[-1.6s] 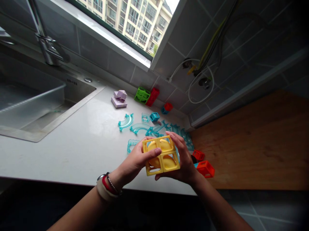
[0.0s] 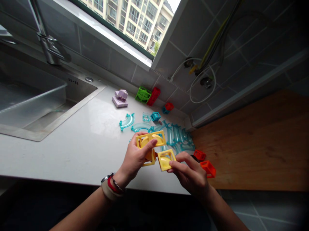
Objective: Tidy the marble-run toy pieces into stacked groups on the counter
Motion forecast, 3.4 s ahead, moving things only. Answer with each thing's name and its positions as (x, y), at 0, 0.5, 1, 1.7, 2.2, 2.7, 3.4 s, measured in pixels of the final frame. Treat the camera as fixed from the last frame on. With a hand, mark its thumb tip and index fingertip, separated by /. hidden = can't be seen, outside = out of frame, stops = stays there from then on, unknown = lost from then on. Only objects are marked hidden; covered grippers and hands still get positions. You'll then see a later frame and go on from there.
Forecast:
yellow cube block cluster: (149, 146) (151, 148) (158, 158) (159, 164) (163, 168) (164, 164) (176, 182)
single yellow cube: (167, 160) (162, 155) (165, 167) (167, 174) (169, 179) (170, 176) (184, 197)
left hand: (156, 140)/(148, 135) (153, 140)/(147, 135) (155, 139)/(156, 144) (149, 139)/(156, 146) (160, 147)/(161, 149) (170, 169)/(164, 142) (183, 193)/(175, 157)
right hand: (173, 170)/(169, 167) (167, 147)/(165, 154) (155, 187)/(170, 136) (153, 186)/(170, 145) (155, 189)/(176, 151) (158, 182)/(177, 149) (170, 202)/(192, 165)

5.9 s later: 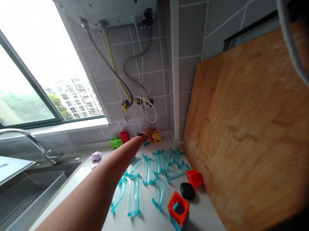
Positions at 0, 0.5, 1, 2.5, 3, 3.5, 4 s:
yellow cube block cluster: (156, 137) (154, 134) outside hidden hidden hidden hidden
left hand: (157, 135)/(157, 131) (157, 130)/(156, 126) outside unknown

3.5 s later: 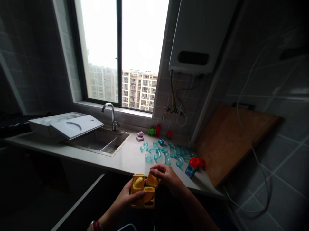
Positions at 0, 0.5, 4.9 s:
yellow cube block cluster: (142, 192) (142, 186) (182, 134)
single yellow cube: (153, 179) (147, 176) hidden
right hand: (152, 170)/(150, 169) (156, 165)/(152, 164) (188, 151)/(189, 144)

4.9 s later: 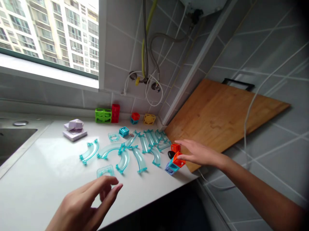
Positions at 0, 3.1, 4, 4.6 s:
orange cube block: (179, 160) (197, 158) (200, 167) (175, 186)
red-orange cube block: (176, 148) (176, 148) (176, 159) (155, 200)
right hand: (178, 156)/(174, 141) (199, 157)/(192, 156) (201, 171)/(195, 164) (178, 196)/(168, 180)

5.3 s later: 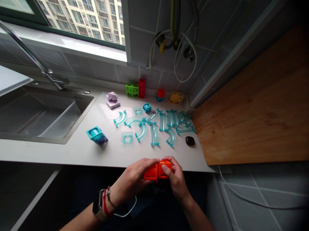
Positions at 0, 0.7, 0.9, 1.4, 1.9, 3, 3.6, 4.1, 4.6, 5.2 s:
orange cube block: (165, 169) (163, 173) (163, 173) (163, 174) (168, 170) (149, 92) (148, 90) (146, 93) (145, 92) (146, 95)
red-orange cube block: (151, 172) (152, 174) (153, 175) (154, 175) (159, 172) (146, 94) (145, 93) (141, 90) stops
left hand: (156, 179)/(159, 161) (158, 180)/(161, 164) (156, 179)/(161, 163) (155, 182)/(163, 168) (160, 186)/(156, 158) unknown
right hand: (163, 166)/(163, 161) (166, 165)/(164, 170) (165, 165)/(164, 171) (164, 165)/(163, 172) (165, 177)/(164, 160) (146, 92)/(147, 90) (145, 91)/(145, 82) (139, 87)/(140, 83) (139, 87)/(140, 83) (139, 90)/(141, 82)

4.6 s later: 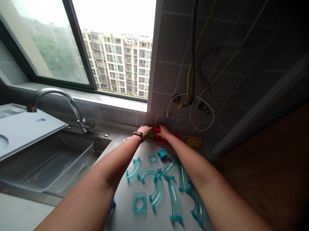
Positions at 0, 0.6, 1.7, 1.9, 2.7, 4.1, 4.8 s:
right hand: (156, 131)/(157, 127) (156, 135)/(158, 126) (163, 136)/(164, 132) (163, 138)/(164, 135) (163, 137)/(163, 134) (161, 136)/(162, 133) (160, 139)/(161, 136)

